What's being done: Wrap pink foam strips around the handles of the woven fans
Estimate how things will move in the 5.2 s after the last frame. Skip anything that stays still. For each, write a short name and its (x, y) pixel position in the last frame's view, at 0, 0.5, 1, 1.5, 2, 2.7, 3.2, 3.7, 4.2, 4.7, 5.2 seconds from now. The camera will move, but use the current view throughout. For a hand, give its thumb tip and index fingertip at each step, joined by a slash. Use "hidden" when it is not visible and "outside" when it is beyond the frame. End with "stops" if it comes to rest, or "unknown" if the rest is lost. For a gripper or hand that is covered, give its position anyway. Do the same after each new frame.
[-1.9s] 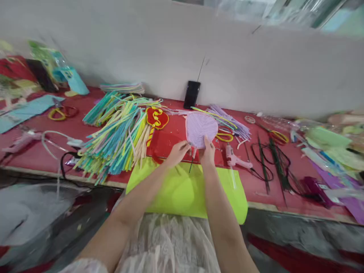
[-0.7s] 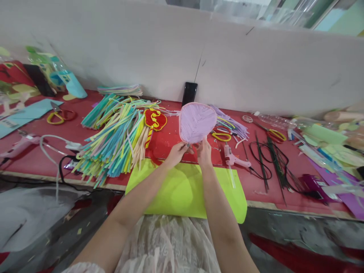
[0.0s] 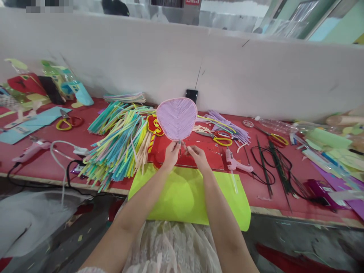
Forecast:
purple and cream woven fan: (177, 119) (186, 121) (187, 122) (185, 121) (193, 121) (197, 120) (184, 121) (182, 122) (191, 118) (194, 117) (199, 115)
left hand: (181, 141)/(183, 145) (186, 144)/(187, 147) (187, 145)/(189, 147) (189, 146)/(190, 142) (186, 146)/(189, 142) (185, 146)/(189, 144) (186, 145)/(188, 147) (185, 146)/(184, 147) (183, 144)/(184, 145) stops
right hand: (189, 148)/(186, 151) (183, 156)/(181, 152) (183, 154)/(182, 152) (185, 151)/(185, 149) (188, 150)/(187, 148) (187, 151)/(187, 150) (185, 152)/(183, 152) (183, 154)/(181, 155) (187, 149)/(185, 150) (190, 147)/(188, 148) (191, 147)/(188, 148)

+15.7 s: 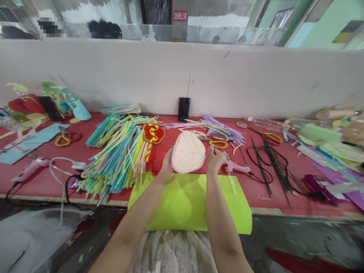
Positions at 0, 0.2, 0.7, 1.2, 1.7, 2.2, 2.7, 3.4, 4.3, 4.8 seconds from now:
purple and cream woven fan: (188, 152) (189, 150) (189, 150) (189, 151) (187, 152) (190, 153) (189, 152) (188, 153) (188, 153) (205, 163)
left hand: (172, 149)/(177, 147) (168, 145)/(179, 144) (182, 154)/(181, 150) (182, 155)/(182, 153) (174, 150)/(183, 149) (180, 153)/(188, 152) (177, 152)/(188, 150) (172, 148)/(188, 147) (143, 143)/(155, 132) unknown

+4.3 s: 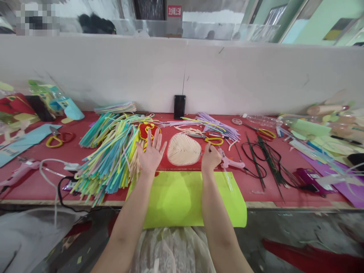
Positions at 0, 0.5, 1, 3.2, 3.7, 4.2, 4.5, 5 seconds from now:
purple and cream woven fan: (184, 150) (201, 160) (232, 178) (172, 174) (188, 154) (183, 144) (173, 141) (173, 141)

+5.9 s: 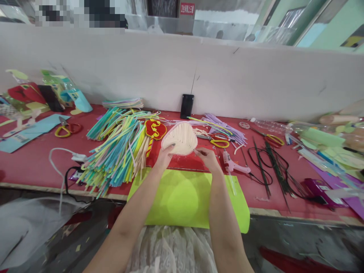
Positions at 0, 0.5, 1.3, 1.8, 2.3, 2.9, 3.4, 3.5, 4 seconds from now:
purple and cream woven fan: (180, 140) (181, 139) (196, 127) (193, 127) (195, 130) (180, 136) (198, 131) stops
left hand: (175, 146)/(173, 139) (176, 147)/(175, 140) (166, 140)/(177, 134) (163, 138)/(176, 134) (159, 138)/(171, 134) (175, 144)/(175, 142) (187, 154)/(188, 151) (190, 158)/(190, 156) (189, 157)/(189, 159)
right hand: (195, 151)/(193, 152) (195, 151)/(194, 153) (203, 147)/(199, 150) (201, 147)/(199, 149) (201, 147)/(200, 151) (196, 147)/(189, 150) (198, 145)/(197, 143) (199, 145)/(198, 144) (196, 146)/(196, 144)

